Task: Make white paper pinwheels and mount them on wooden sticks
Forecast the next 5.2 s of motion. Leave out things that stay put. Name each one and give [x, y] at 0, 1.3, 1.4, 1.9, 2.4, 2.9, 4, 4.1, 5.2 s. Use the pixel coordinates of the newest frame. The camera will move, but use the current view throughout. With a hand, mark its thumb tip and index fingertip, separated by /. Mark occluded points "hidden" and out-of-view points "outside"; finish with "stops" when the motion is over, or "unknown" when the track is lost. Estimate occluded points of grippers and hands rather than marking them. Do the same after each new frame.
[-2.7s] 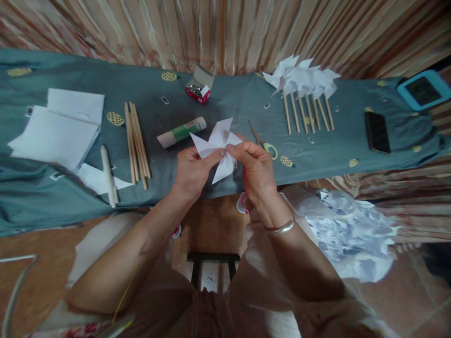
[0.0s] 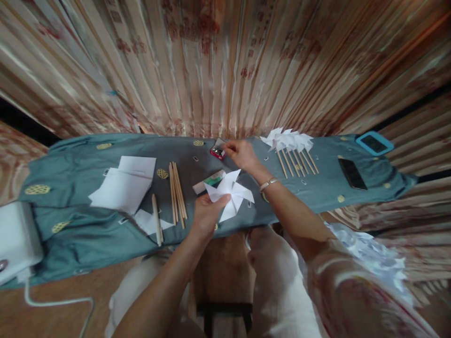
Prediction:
white paper pinwheel: [231, 193] [227, 190] [227, 190] [227, 191] [228, 191] [229, 191] [228, 190] [228, 189] [225, 181]
left hand: [234, 195]/[230, 195] [229, 192]/[226, 191] [229, 192]/[226, 191] [229, 192]/[226, 192] [230, 192]/[228, 193] [232, 192]/[228, 192] [231, 191]/[228, 191] [230, 190]/[226, 190] [232, 184]/[224, 182]
right hand: [227, 150]/[222, 151] [216, 150]/[215, 152] [216, 150]/[216, 153] [217, 151]/[216, 152] [217, 152]/[215, 153] [215, 150]/[214, 153] [219, 149]/[217, 149] [221, 147]/[218, 147] [241, 199]/[237, 199]

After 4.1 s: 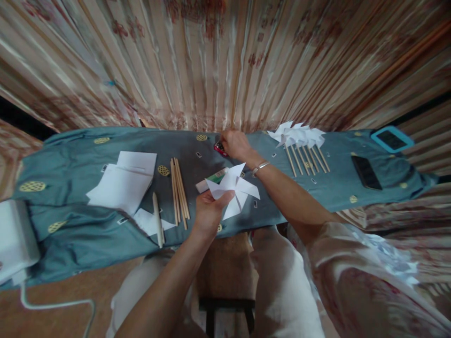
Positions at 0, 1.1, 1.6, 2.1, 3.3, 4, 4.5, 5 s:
white paper pinwheel: [235, 189] [232, 181] [237, 185] [242, 185] [269, 197] stops
left hand: [237, 191]/[232, 190] [239, 184]/[230, 182] [243, 188]/[235, 184] [246, 188]/[239, 184] [276, 199]/[267, 196] stops
right hand: [226, 142]/[222, 142] [247, 199]/[242, 198] [248, 200]/[245, 202] [270, 196]/[267, 199] [273, 200]/[271, 201] stops

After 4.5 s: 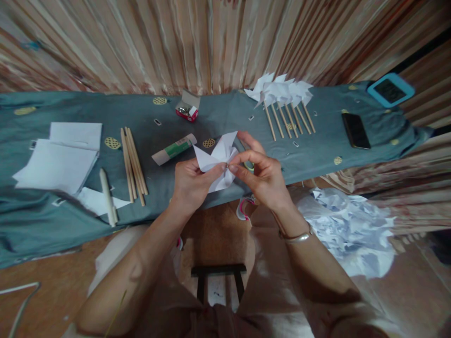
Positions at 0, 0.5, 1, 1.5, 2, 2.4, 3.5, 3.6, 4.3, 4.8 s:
metal thumbtack: [228, 165] [227, 166] [228, 166] [228, 164] [228, 167] [224, 166] [221, 160] stops
right hand: [229, 166]/[228, 166] [228, 167]/[229, 167] [228, 167]/[229, 166] [226, 165]/[233, 161] [228, 165]/[232, 145] [224, 164]/[231, 144] [220, 161]/[228, 143] [221, 160]/[228, 143] [219, 161]/[226, 145] [218, 162]/[224, 147]

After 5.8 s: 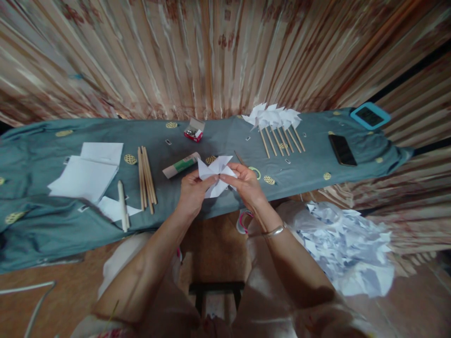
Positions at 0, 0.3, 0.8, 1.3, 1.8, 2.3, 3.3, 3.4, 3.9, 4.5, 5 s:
white paper pinwheel: [217, 175] [217, 175] [214, 174] [211, 170] [213, 165] [216, 165] [231, 171] [230, 177] [222, 210] [210, 211] [209, 203]
metal thumbtack: [218, 176] [219, 176] [215, 176] [212, 170] [214, 165] [217, 165] [233, 171] [232, 177] [223, 210] hidden hidden
wooden stick: hidden hidden hidden hidden hidden [150, 176] [179, 182] [193, 205] [207, 219] [208, 217] [211, 218]
left hand: [223, 176]/[216, 173] [222, 175]/[216, 173] [218, 175]/[212, 173] [180, 161]/[189, 165] [153, 174]/[150, 164] [151, 173]/[148, 163] [181, 186]/[180, 181] [197, 202]/[193, 198] [209, 218]/[209, 219] [211, 217]/[210, 227] [212, 217]/[213, 220]
right hand: [217, 177]/[223, 167] [217, 177]/[222, 167] [213, 177]/[219, 168] [209, 171]/[217, 163] [211, 166]/[218, 158] [214, 166]/[221, 158] [232, 174]/[236, 166] [232, 179]/[236, 172] [224, 212]/[225, 209] [216, 209]/[214, 212] [219, 200]/[212, 203]

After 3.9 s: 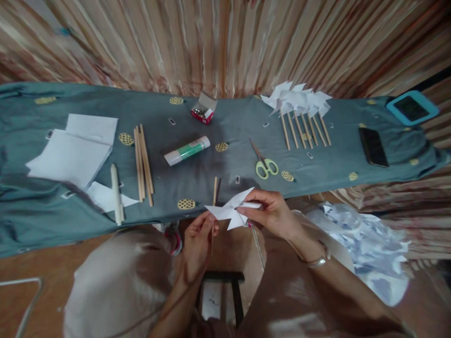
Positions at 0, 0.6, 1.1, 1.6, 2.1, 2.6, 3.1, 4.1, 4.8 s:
white paper pinwheel: [234, 208] [219, 208] [218, 199] [218, 197] [218, 197] [218, 197] [224, 192] [221, 189] [220, 190]
metal thumbtack: [235, 208] hidden hidden hidden hidden hidden [224, 192] [222, 187] hidden
wooden stick: [214, 216] [215, 213] [218, 214] [219, 217] [220, 216] [221, 219] [219, 218] [220, 231] [220, 233]
left hand: [217, 215]/[216, 215] [218, 214]/[217, 224] [219, 214]/[219, 215] [218, 216]/[222, 221] [218, 217]/[223, 222] [217, 220]/[222, 222] [218, 217]/[220, 219] [224, 223]/[222, 217] [225, 226]/[223, 219]
right hand: [236, 211]/[237, 208] [227, 207]/[224, 210] [230, 196]/[222, 199] [228, 195]/[221, 195] [229, 196]/[222, 193] [231, 195]/[223, 193] [224, 192]/[223, 192] [220, 193]/[224, 186] [217, 194]/[225, 184]

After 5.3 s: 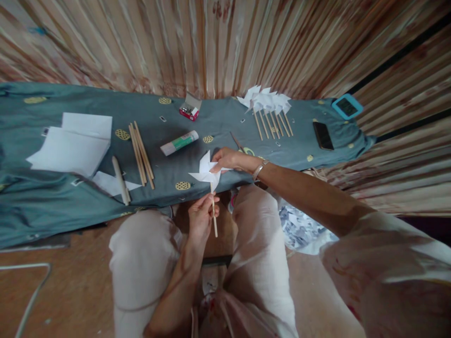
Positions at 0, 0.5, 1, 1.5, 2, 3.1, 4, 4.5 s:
white paper pinwheel: [209, 172] [209, 173] [212, 165] [216, 117] [218, 113] [219, 113] [218, 112] [215, 109]
metal thumbtack: hidden hidden [212, 165] [216, 117] [217, 113] [219, 113] [218, 112] [215, 109]
wooden stick: [213, 204] [215, 204] [214, 201] [215, 158] [218, 149] [217, 149] [218, 149] [214, 147]
left hand: [216, 195]/[215, 194] [219, 196]/[217, 194] [218, 191]/[215, 191] [218, 149]/[221, 148] [219, 142]/[221, 142] [221, 140]/[219, 143] [222, 139]/[220, 142] [219, 137]/[216, 140]
right hand: [209, 175]/[212, 168] [207, 176]/[212, 168] [210, 150]/[213, 158] [243, 108]/[229, 123] [236, 114]/[234, 121] [228, 117]/[231, 126] [222, 120]/[227, 129] [245, 111]/[243, 126]

